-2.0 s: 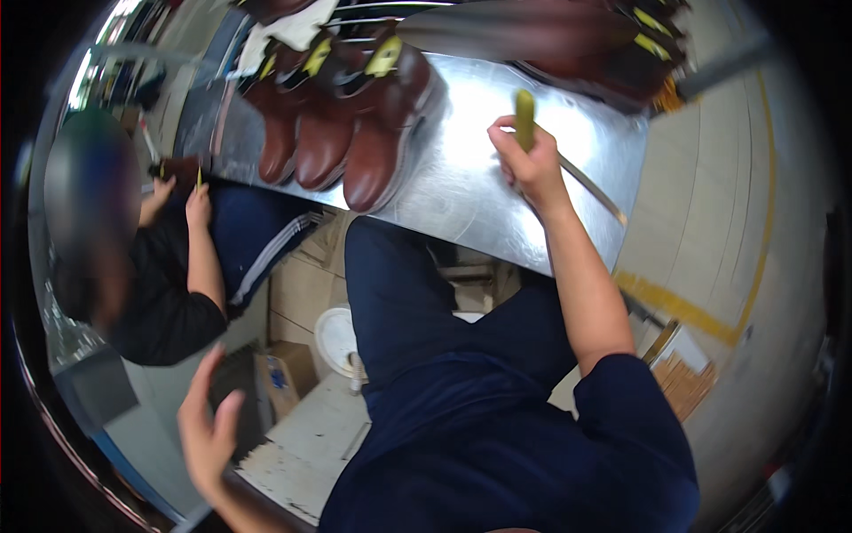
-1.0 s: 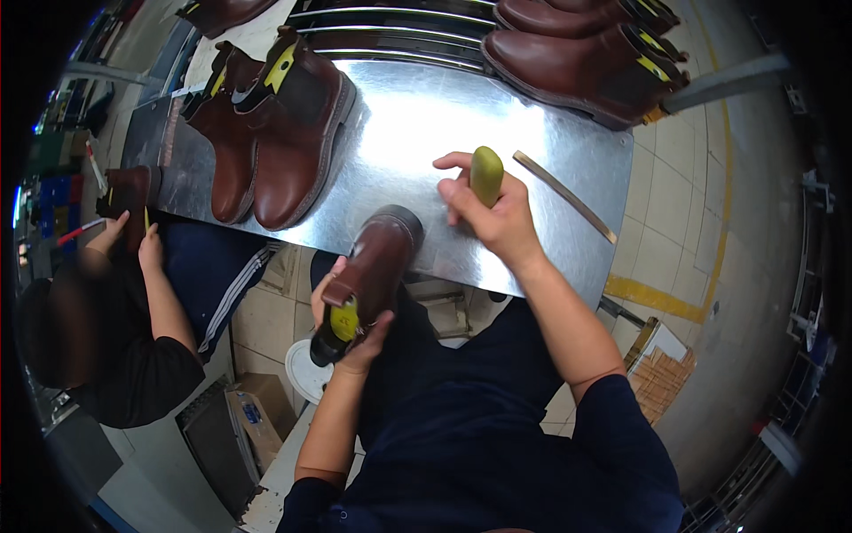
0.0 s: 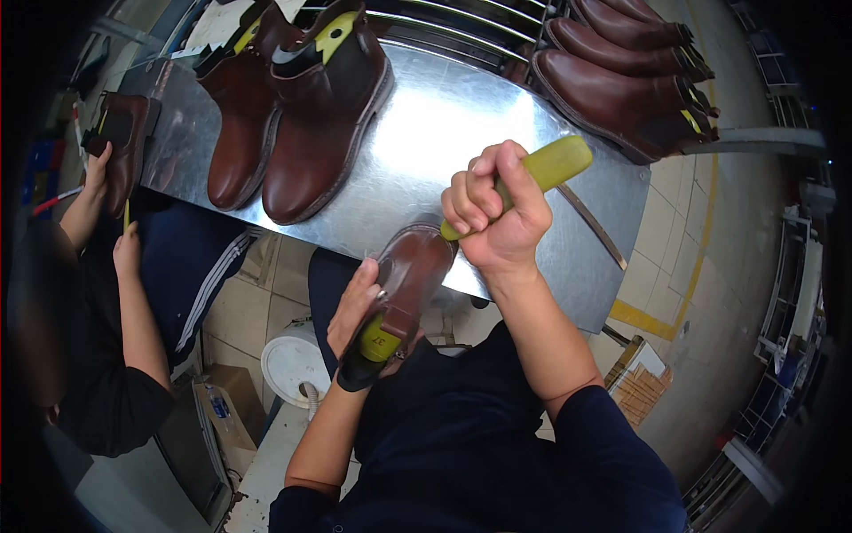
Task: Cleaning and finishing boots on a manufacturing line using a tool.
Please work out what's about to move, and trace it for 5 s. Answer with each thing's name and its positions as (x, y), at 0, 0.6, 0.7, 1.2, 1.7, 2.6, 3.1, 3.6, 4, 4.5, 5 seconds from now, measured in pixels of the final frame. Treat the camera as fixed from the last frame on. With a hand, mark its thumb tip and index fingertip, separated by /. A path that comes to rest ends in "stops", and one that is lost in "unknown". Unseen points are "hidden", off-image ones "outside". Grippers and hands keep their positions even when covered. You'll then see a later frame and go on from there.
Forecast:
olive-green scraper tool: (522, 183) (487, 151) (473, 137) (442, 193) (523, 171) (541, 161) (535, 153) (549, 165) (545, 266) (582, 304) (546, 208)
brown leather ankle boot: (399, 296) (377, 280) (370, 275) (347, 281) (409, 259) (410, 245) (413, 243) (414, 251) (415, 235) (399, 301) (378, 278)
left hand: (421, 330)/(370, 271) (402, 316)/(360, 277) (380, 292)/(357, 262) (332, 261)/(332, 241) (396, 239)/(390, 217) (405, 255)/(402, 219) (405, 254)/(401, 222) (404, 254)/(403, 219) (386, 230)/(392, 198) (416, 328)/(398, 275) (384, 322)/(356, 270)
right hand: (512, 143)/(483, 171) (451, 131)/(444, 157) (427, 118)/(427, 141) (391, 161)/(397, 177) (500, 127)/(480, 156) (519, 106)/(496, 118) (540, 102)/(504, 122) (516, 117)/(492, 137) (501, 244)/(488, 259) (568, 282)/(559, 255) (534, 173)/(505, 195)

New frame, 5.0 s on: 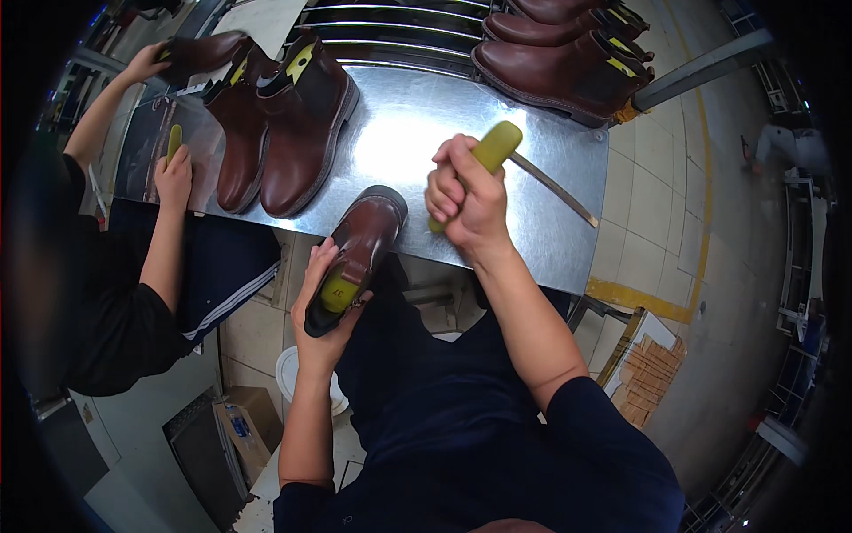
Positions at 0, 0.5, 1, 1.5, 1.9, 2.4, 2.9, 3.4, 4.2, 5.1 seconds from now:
olive-green scraper tool: (481, 165) (417, 128) (485, 134) (483, 130) (483, 135) (482, 122) (492, 121) (480, 139) (478, 139) (481, 131)
brown leather ankle boot: (357, 256) (365, 264) (378, 272) (370, 268) (350, 264) hidden outside hidden hidden hidden
brown leather ankle boot: (304, 131) (304, 131) (304, 131) (304, 131) (304, 131) (304, 131) (304, 131) (304, 131) (300, 118) (353, 254)
left hand: (367, 297)/(336, 249) (374, 301)/(346, 255) (388, 306)/(399, 268) (395, 300)/(401, 259) (363, 298)/(326, 267) outside outside outside (328, 119)/(266, 96) (366, 284)/(333, 240)
right hand: (462, 138)/(444, 162) (389, 121)/(382, 144) (468, 114)/(456, 125) (459, 120)/(451, 122) (457, 129)/(453, 127) (458, 116)/(450, 114) (463, 114)/(456, 112) (456, 134)/(452, 131) (449, 136)/(445, 135) (452, 128)/(451, 126)

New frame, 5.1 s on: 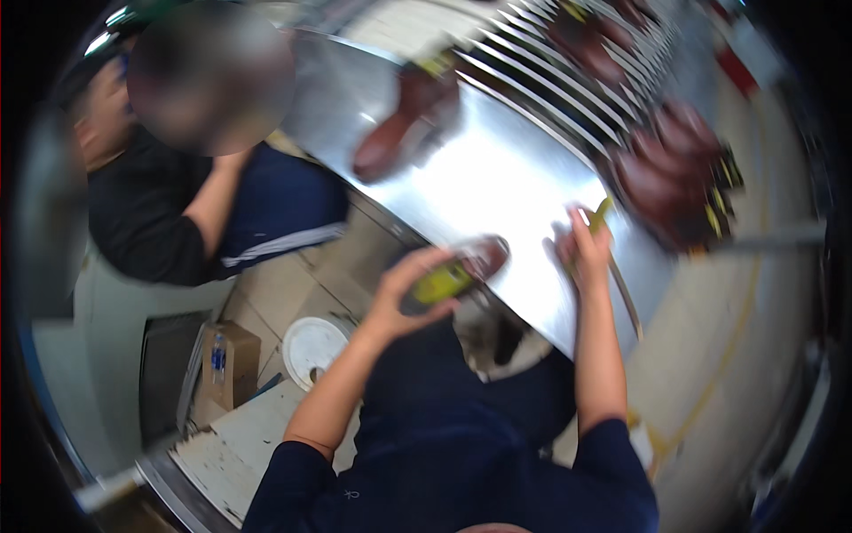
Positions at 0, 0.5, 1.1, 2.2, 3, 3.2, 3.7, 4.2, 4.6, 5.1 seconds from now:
olive-green scraper tool: (592, 227) (561, 224) (569, 219) (541, 200) (530, 276) (529, 280) (541, 339) (631, 315) (607, 268) (543, 177)
brown leather ankle boot: (455, 273) (451, 283) (460, 293) (443, 262) (446, 263) (444, 263) (461, 259) (513, 293) (510, 292) (498, 291)
left hand: (454, 303)/(449, 254) (452, 310)/(444, 259) (453, 314)/(448, 266) (446, 256)/(439, 240) (450, 255)/(445, 248) (448, 252)/(443, 247) (474, 249)/(464, 231) (483, 304)/(520, 292) (487, 308)/(523, 298) (491, 311)/(523, 306)
right hand: (574, 213)/(571, 210) (566, 192)/(548, 190) (572, 189)/(554, 199) (527, 174)/(516, 188) (527, 260)/(504, 265) (531, 262)/(505, 269) (530, 327)/(509, 329) (629, 289)/(618, 268) (594, 243)/(578, 240) (514, 157)/(509, 165)

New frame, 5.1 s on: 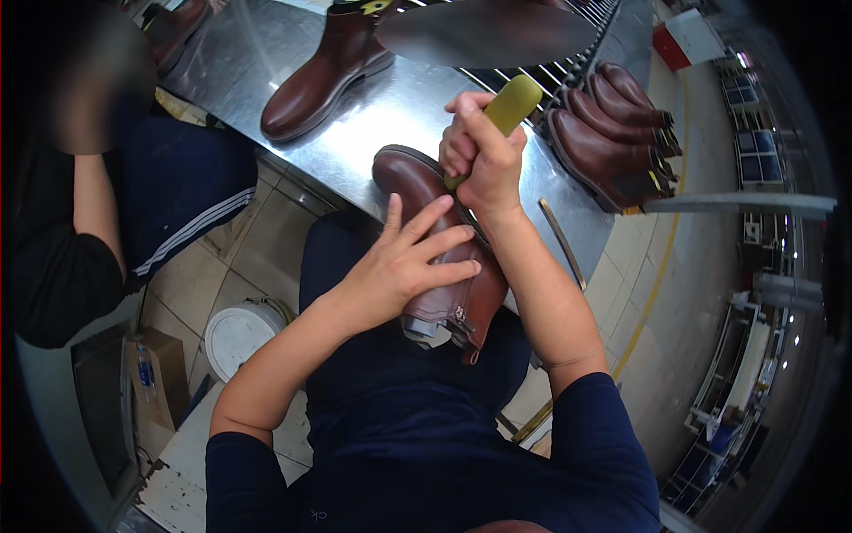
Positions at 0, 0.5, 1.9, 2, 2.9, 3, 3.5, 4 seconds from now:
olive-green scraper tool: (495, 125) (555, 137) (539, 171) (524, 180) (539, 183) (539, 180) (536, 180) (503, 175)
brown leather ankle boot: (439, 253) (459, 250) outside hidden hidden hidden hidden hidden
brown leather ankle boot: (330, 69) (330, 69) (330, 69) (330, 69) (349, 57) (356, 75) (372, 248) (379, 261)
left hand: (435, 278)/(471, 268) (465, 271)/(494, 252) unknown
right hand: (464, 102)/(452, 111) (538, 113)/(528, 115) (518, 159)/(508, 158) (504, 164)/(495, 162) (525, 164)/(512, 161) (523, 164)/(510, 161) (525, 165)/(508, 164) (513, 142)/(487, 150)

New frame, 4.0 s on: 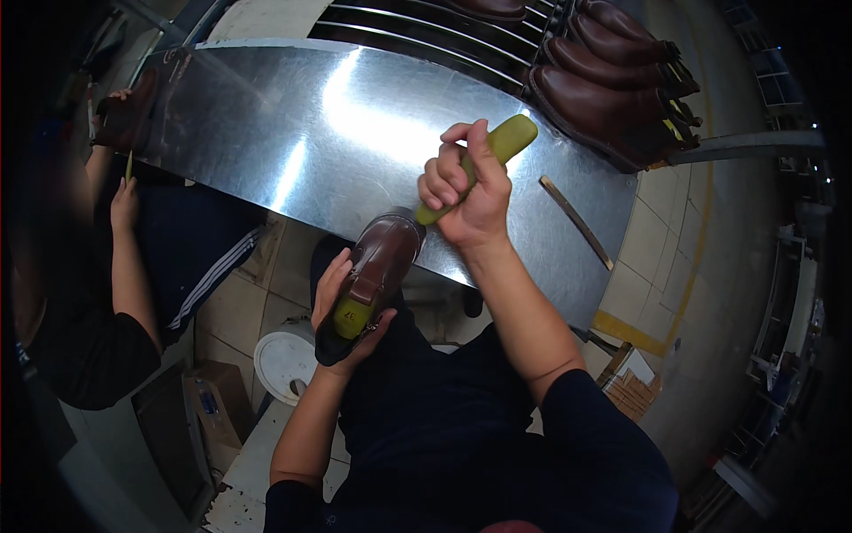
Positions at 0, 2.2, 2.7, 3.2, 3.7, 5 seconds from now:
olive-green scraper tool: (475, 169) (413, 181) (433, 251) (585, 251) (527, 189) (311, 119)
brown leather ankle boot: (373, 282) (331, 259) (337, 258) (430, 262) (421, 256) (425, 248)
left hand: (395, 312)/(349, 260) (323, 246)/(326, 231) (336, 244)/(335, 229) (397, 285)/(435, 258) (408, 292)/(434, 265) (429, 286)/(448, 268)
right hand: (478, 127)/(450, 143) (362, 154)/(362, 168) (400, 249)/(390, 248) (580, 223)/(560, 202) (503, 162)/(484, 163) (276, 101)/(290, 118)

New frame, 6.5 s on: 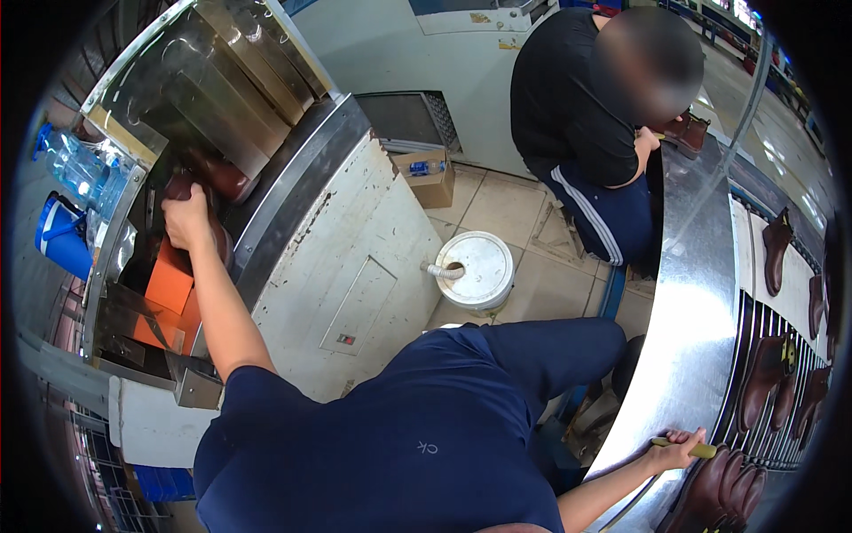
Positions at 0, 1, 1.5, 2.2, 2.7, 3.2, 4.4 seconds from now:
olive-green scraper tool: (684, 448) (686, 447) (686, 450) (688, 437) (684, 440) (690, 436) (741, 399)
brown leather ankle boot: (197, 216) (197, 182) (219, 188) hidden hidden hidden hidden
brown leather ankle boot: (762, 380) (762, 380) (762, 380) (762, 380) (758, 387) (752, 367) (683, 366)
left hand: (198, 186)/(177, 205) (238, 163)/(207, 175) (268, 147)/(260, 140) (533, 152)/(539, 146) (770, 377)/(766, 321) (768, 354)/(762, 336) (688, 352)/(684, 356)
right hand: (704, 431)/(699, 431) (704, 441)/(699, 439) (702, 440)/(698, 438) (699, 423)/(694, 422) (695, 424)/(689, 420) (697, 423)/(692, 422) (757, 387)/(753, 377)

